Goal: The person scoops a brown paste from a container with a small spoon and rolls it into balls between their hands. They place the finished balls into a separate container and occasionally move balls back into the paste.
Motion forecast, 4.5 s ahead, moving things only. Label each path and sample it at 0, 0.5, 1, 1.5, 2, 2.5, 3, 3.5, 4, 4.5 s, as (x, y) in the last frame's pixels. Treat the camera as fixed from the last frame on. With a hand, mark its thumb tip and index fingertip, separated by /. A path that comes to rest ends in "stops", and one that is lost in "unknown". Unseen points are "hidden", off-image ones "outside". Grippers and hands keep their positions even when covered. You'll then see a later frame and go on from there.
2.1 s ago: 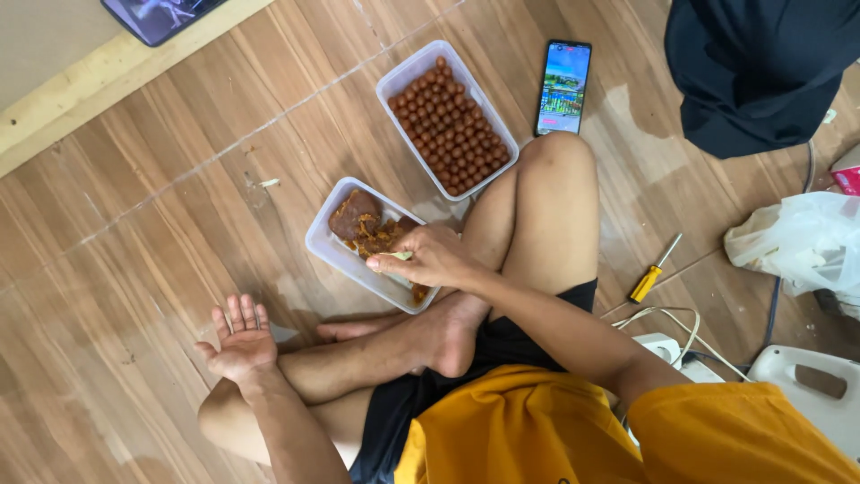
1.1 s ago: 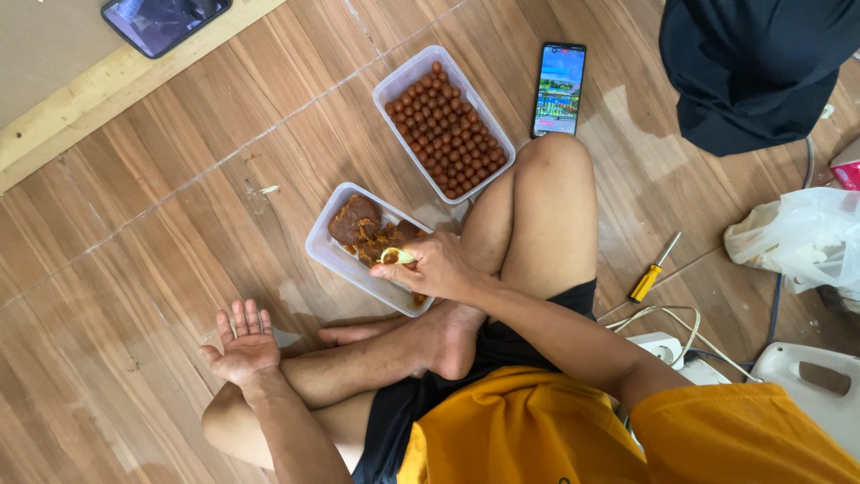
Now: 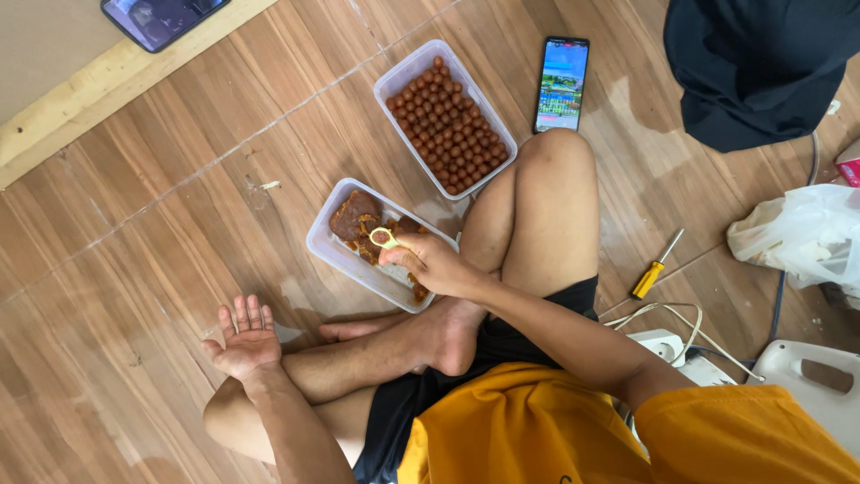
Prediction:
small pale yellow measuring spoon: (388, 242) (395, 247) (403, 254) (398, 246) (391, 245) (390, 254) (388, 255) (385, 257) (403, 252) (428, 244)
small ball of brown paste: (380, 237) (387, 245) (397, 252) (392, 244) hidden hidden hidden hidden (301, 326) (353, 288)
left hand: (199, 342)/(222, 303) (198, 343)/(221, 303) (197, 340)/(220, 303) (192, 340)/(218, 302) (322, 291)/(309, 262) (328, 262)/(320, 240) (345, 265)/(335, 248) (285, 295)/(272, 269) (306, 308)/(263, 267) (317, 282)/(318, 229)
right hand: (387, 252)/(384, 258) (390, 254)/(399, 273) (408, 255)/(419, 271) (395, 247)/(416, 265) (383, 262)/(401, 248) (378, 288)/(394, 261) (371, 283)/(384, 254) (400, 266)/(392, 247) (382, 276)/(383, 262) (362, 300)/(364, 285)

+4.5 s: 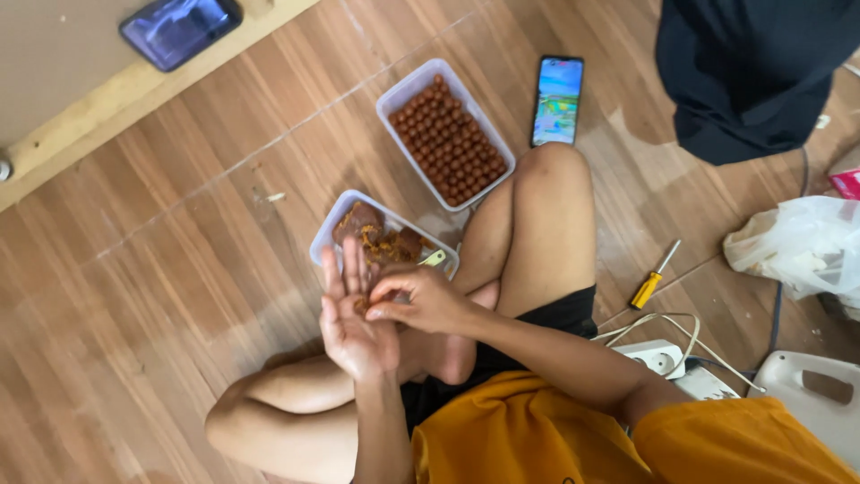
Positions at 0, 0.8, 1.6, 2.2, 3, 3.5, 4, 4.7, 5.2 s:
small ball of brown paste: (361, 307) (384, 291) hidden hidden hidden hidden hidden hidden hidden
left hand: (327, 301)/(328, 250) (373, 291)/(342, 251) (395, 347)/(334, 296) (463, 363)/(413, 292) (482, 348)/(464, 291) (488, 361)/(469, 295) (463, 364)/(439, 283) (468, 387)/(452, 302) (482, 355)/(453, 271)
right hand: (370, 318)/(372, 304) (386, 313)/(385, 289) (424, 266)/(365, 243) (416, 282)/(350, 299) (440, 302)/(352, 313) (437, 263)/(373, 253) (427, 258)/(356, 280) (432, 259)/(364, 289) (446, 293)/(386, 285)

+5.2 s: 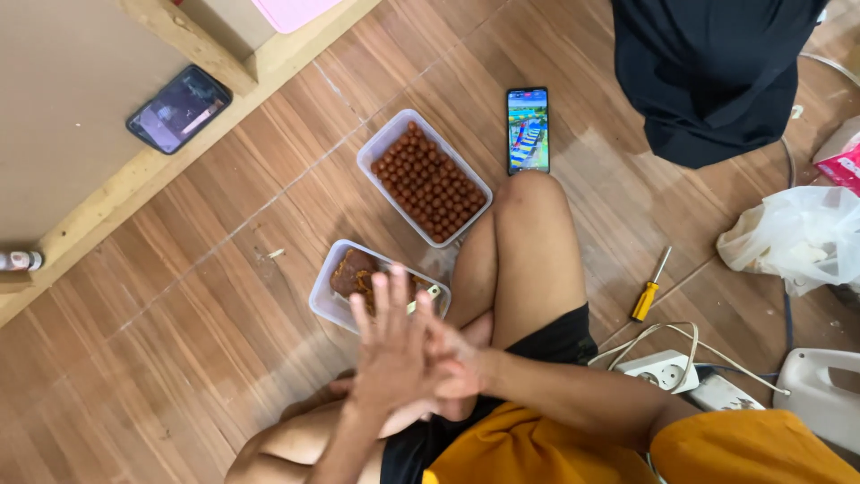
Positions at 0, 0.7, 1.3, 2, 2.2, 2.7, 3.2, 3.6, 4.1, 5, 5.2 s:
small pale yellow measuring spoon: (422, 298) (422, 298) (422, 298) (422, 298) (422, 298) (422, 298) (422, 298) (422, 298) (422, 298) (404, 283) (406, 288)
left hand: (479, 382)/(444, 300) (469, 392)/(449, 317) (505, 411)/(486, 328) (514, 431)/(518, 353) (513, 429)/(518, 358) (468, 397)/(453, 330) (335, 339)/(271, 287) (223, 373)/(241, 324) (241, 360)/(258, 319) (238, 348)/(257, 311) (239, 346)/(257, 312)
right hand: (436, 323)/(378, 320) (426, 284)/(361, 318) (468, 340)/(413, 302) (397, 313)/(336, 345) (430, 303)/(365, 334) (374, 288)/(323, 305) (373, 305)/(337, 323) (444, 149)/(434, 140) (458, 151)/(419, 127) (429, 264)/(435, 256) (428, 266)/(432, 257)

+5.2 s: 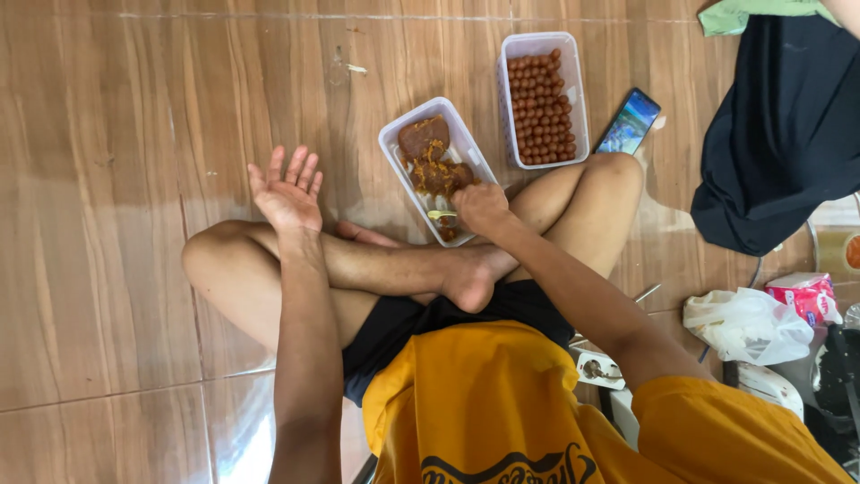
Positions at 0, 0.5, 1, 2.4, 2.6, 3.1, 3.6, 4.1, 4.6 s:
small pale yellow measuring spoon: (443, 214) (444, 198) (454, 196) (456, 234) (453, 233) (449, 214) (465, 171) (468, 176) (473, 164)
right hand: (462, 209)/(467, 204) (459, 206)/(460, 193) (465, 199)/(459, 186) (462, 226)/(454, 228) (460, 225)/(451, 228) (456, 207)/(453, 218) (463, 177)/(467, 184) (469, 166)/(475, 196) (471, 157)/(480, 189)

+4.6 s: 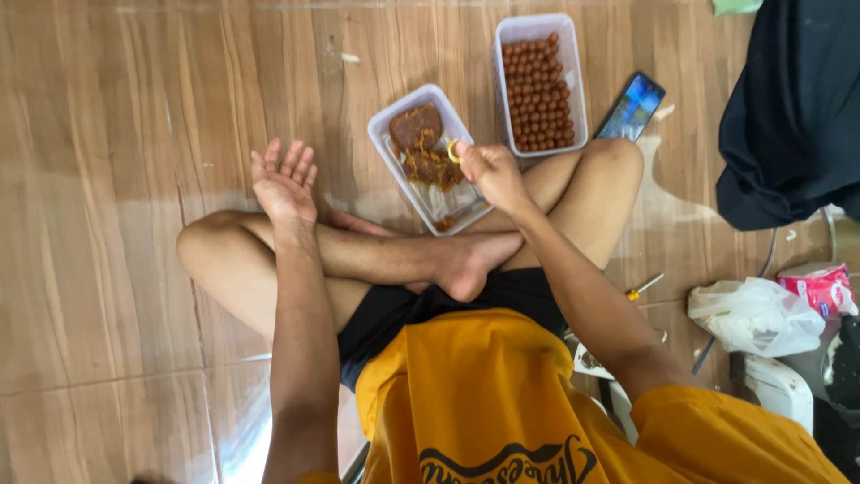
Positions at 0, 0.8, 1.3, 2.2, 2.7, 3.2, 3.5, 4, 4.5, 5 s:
small pale yellow measuring spoon: (458, 153) (469, 170) (453, 179) (463, 158) (476, 180) (467, 187) (461, 192) (471, 162) (467, 151) (482, 147)
right hand: (460, 145)/(470, 179) (483, 136)/(479, 191) (447, 162)/(474, 192) (463, 160)/(455, 183) (488, 182)/(493, 181) (481, 190)/(491, 196) (478, 187)/(475, 191) (458, 171)/(470, 177) (475, 150)/(469, 169) (488, 149)/(481, 168)

